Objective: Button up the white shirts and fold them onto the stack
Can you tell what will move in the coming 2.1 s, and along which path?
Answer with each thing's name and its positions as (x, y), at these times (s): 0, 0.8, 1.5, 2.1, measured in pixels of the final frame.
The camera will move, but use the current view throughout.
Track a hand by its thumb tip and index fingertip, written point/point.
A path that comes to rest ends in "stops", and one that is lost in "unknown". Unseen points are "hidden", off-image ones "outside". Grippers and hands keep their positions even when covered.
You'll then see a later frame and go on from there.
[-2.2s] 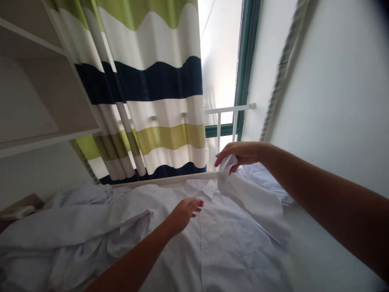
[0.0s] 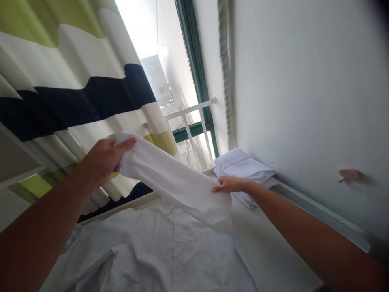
right hand: (211, 193)/(218, 196) (233, 236)/(220, 214) (245, 225)/(230, 208) (218, 212)/(218, 199)

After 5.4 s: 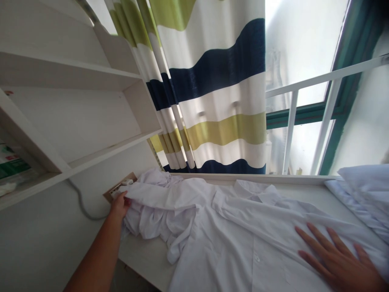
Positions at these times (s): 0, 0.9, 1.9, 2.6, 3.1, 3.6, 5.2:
white button-up shirt: (249, 247) (259, 255) (306, 291) (259, 270) (258, 271) (257, 263) (245, 281)
left hand: (128, 191)/(129, 192) (142, 161)/(144, 160) (297, 245)/(308, 217) (205, 211)/(208, 203) (204, 213)/(206, 210) (210, 189)/(207, 191) outside
right hand: (305, 259)/(297, 232) (300, 247)/(295, 226) unknown

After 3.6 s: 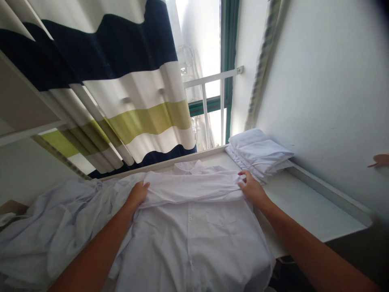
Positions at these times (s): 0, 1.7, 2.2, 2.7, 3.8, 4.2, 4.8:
white button-up shirt: (193, 225) (187, 244) (194, 265) outside (202, 274) (202, 274) (203, 260)
left hand: (149, 183)/(148, 186) outside unknown
right hand: (238, 182)/(238, 175) outside unknown

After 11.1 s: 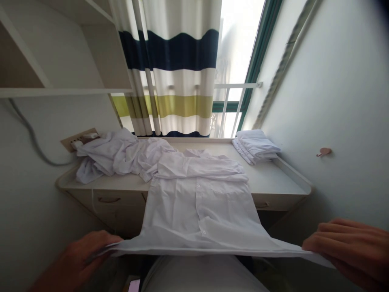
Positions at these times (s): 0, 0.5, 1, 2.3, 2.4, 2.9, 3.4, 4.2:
white button-up shirt: (199, 203) (204, 184) (199, 173) (201, 168) (201, 170) (200, 168) (203, 167) (201, 175)
left hand: (118, 248)/(125, 245) (140, 170)/(136, 173) (169, 144)/(166, 146) (168, 159)/(163, 162) (167, 160)/(163, 162) (183, 162)/(184, 156) (190, 169)/(189, 160) (187, 152)/(185, 149)

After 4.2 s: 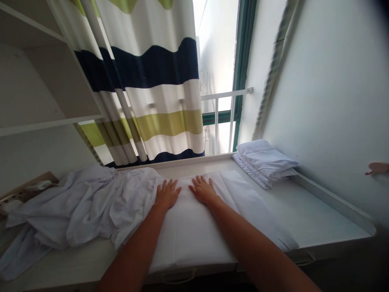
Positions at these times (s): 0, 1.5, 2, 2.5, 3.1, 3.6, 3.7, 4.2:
white button-up shirt: (204, 217) (201, 213) (224, 203) (233, 208) (254, 201) (255, 209) (255, 209) (255, 213)
left hand: (181, 185)/(178, 179) (167, 179)/(160, 178) (221, 153)/(219, 153) (267, 170)/(253, 168) (264, 241)/(255, 231) (244, 253)/(253, 248) (241, 254)/(253, 253) (236, 256)/(252, 255)
right hand: (189, 184)/(192, 178) (201, 166)/(196, 165) (240, 151)/(227, 153) (294, 202)/(291, 186) (308, 215)/(304, 209) (317, 237)/(310, 226) (316, 240)/(309, 229) (306, 210)/(300, 205)

